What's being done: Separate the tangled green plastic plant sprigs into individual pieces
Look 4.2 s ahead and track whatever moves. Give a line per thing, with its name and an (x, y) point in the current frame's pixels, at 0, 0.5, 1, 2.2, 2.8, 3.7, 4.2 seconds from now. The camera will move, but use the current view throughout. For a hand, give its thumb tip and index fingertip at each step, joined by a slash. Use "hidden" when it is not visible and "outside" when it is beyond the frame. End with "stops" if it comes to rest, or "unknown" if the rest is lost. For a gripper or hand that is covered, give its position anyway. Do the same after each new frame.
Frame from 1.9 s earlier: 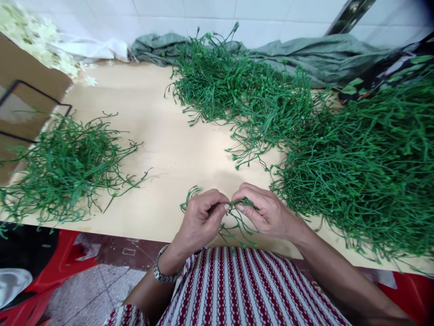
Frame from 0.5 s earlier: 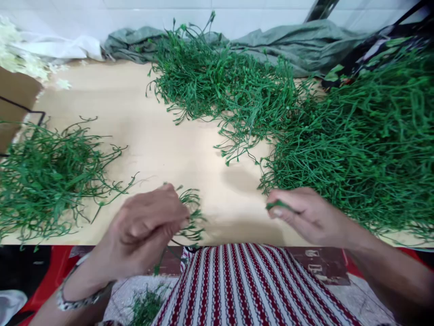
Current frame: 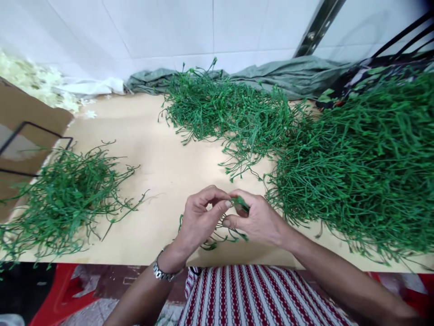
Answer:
tangled green plastic sprigs: (216, 233) (213, 230) (205, 226) (214, 220) (216, 222) hidden hidden
small bundle of green sprigs: (240, 204) (234, 212) (249, 217) (232, 208) (230, 215) (257, 272) (273, 281)
left hand: (232, 202)/(233, 204) (226, 196)/(222, 198) (207, 181)/(201, 184) (206, 205)/(197, 190) (215, 220)/(215, 227) unknown
right hand: (225, 218)/(225, 206) (231, 214)/(231, 220) (247, 210)/(238, 214) (219, 212)/(219, 209) (217, 221)/(222, 221) (263, 266)/(263, 269) (281, 269)/(290, 281)

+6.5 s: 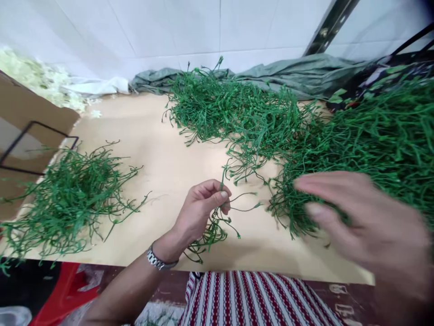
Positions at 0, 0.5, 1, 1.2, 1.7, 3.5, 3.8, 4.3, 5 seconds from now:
tangled green plastic sprigs: (212, 231) (217, 233) (223, 235) (225, 232) (229, 230) (198, 227) (200, 223) (209, 213) (203, 214)
left hand: (231, 195)/(229, 199) (231, 193)/(225, 197) (231, 191)/(227, 194) (228, 189)/(225, 190) (232, 191)/(230, 191) (179, 176)/(184, 182) (178, 175)/(183, 180) (204, 227)/(206, 213) (193, 227)/(200, 226)
right hand: (283, 213)/(274, 194) (238, 212)/(235, 195) (229, 217)/(226, 182) (229, 215)/(228, 183) (232, 213)/(226, 211) unknown

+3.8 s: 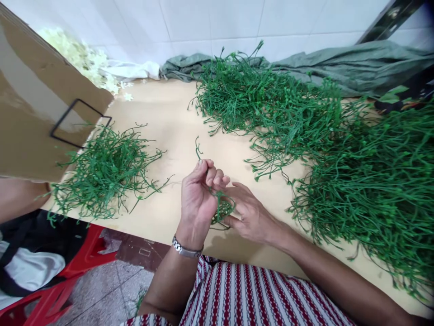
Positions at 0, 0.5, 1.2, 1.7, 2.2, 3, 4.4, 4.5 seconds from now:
tangled green plastic sprigs: (222, 208) (231, 201) (226, 201) (228, 204) (226, 211) (223, 227) (234, 210) (238, 210)
long green plastic stem: hidden hidden hidden (225, 187) (221, 190) (224, 204) (228, 180) (232, 182)
left hand: (206, 159)/(212, 164) (226, 214)/(229, 200) (215, 212)/(223, 211) (228, 216)/(230, 215) (219, 212)/(221, 222) (227, 228)/(210, 239) (237, 199)/(231, 204) (238, 200)/(232, 204)
right hand: (223, 216)/(215, 201) (227, 210)/(225, 198) (229, 211)/(220, 192) (230, 216)/(221, 190) (224, 218)/(222, 196) (233, 223)/(236, 233) (223, 216)/(231, 210) (228, 213)/(233, 213)

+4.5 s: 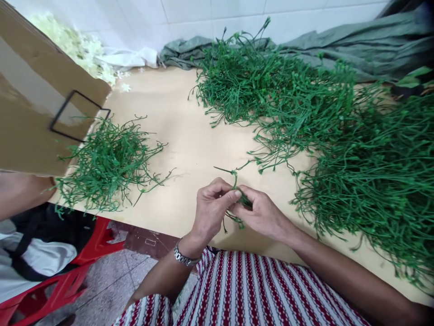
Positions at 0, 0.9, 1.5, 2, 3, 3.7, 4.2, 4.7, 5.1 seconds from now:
tangled green plastic sprigs: (240, 202) (239, 220) (246, 216) (255, 226) (235, 209) (258, 241) (282, 209) (281, 209) (271, 207)
long green plastic stem: (235, 174) (232, 178) (232, 169) (237, 169) (217, 164) (232, 187) hidden hidden hidden
left hand: (241, 193)/(235, 196) (232, 187)/(227, 193) (236, 181)/(227, 189) (223, 175)/(211, 188) (214, 178)/(213, 191) (210, 203)/(199, 215) unknown
right hand: (231, 205)/(235, 206) (232, 212)/(238, 220) (240, 210)/(252, 220) (260, 227)/(265, 242) (223, 204)/(229, 207) (259, 249)/(271, 259) (266, 213)/(264, 218) (263, 219)/(264, 214) (259, 217)/(259, 216)

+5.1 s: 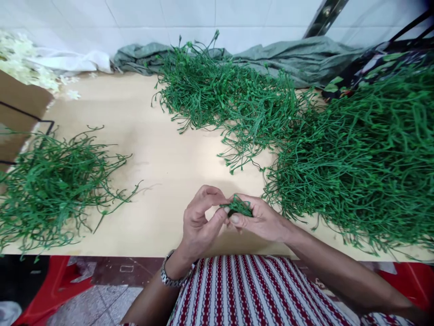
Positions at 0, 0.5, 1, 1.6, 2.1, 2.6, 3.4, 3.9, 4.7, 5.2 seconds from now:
tangled green plastic sprigs: (238, 208) (241, 205) (240, 197) (237, 200) (238, 206) (240, 208) (238, 210) (253, 219) (316, 164) hidden
left hand: (228, 210)/(234, 205) (207, 204)/(205, 207) (228, 202)/(225, 205) (221, 200)/(222, 195) (226, 207)/(225, 213) (222, 213)/(227, 218) (228, 213)/(225, 224) (220, 236)/(212, 243) (308, 161)/(338, 142) (318, 167)/(330, 157)
right hand: (228, 221)/(230, 219) (235, 206)/(231, 206) (231, 203)/(232, 196) (228, 203)/(229, 204) (229, 211)/(231, 212) (234, 209)/(231, 210) (230, 215)/(234, 218) (243, 228)/(249, 233) (309, 168)/(301, 146) (342, 173)/(343, 153)

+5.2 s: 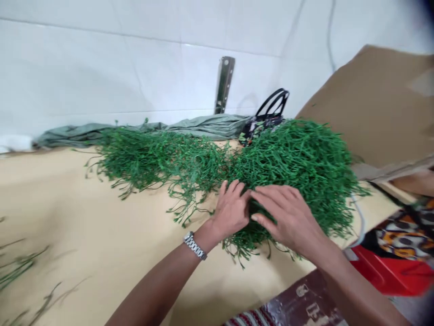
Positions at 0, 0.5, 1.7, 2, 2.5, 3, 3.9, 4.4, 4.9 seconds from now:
branching cluster of green sprigs: (184, 206) (185, 208) (118, 268) (110, 300) (141, 285) (159, 308) (155, 300) (159, 274) (153, 282)
left hand: (245, 206)/(251, 195) (175, 212)/(184, 205) (106, 307)/(123, 292) (103, 300)/(114, 285) (160, 248)/(162, 259) (173, 270)/(159, 294) (162, 264)/(166, 260) (144, 270)/(151, 269) (155, 278)/(164, 255)
right hand: (257, 209)/(252, 193) (256, 204)/(249, 199) (172, 218)/(176, 220) (167, 219)/(171, 220) (169, 238)/(165, 233) (194, 230)/(184, 228) (178, 258)/(175, 260) (200, 232)/(190, 224) (180, 256)/(172, 256)

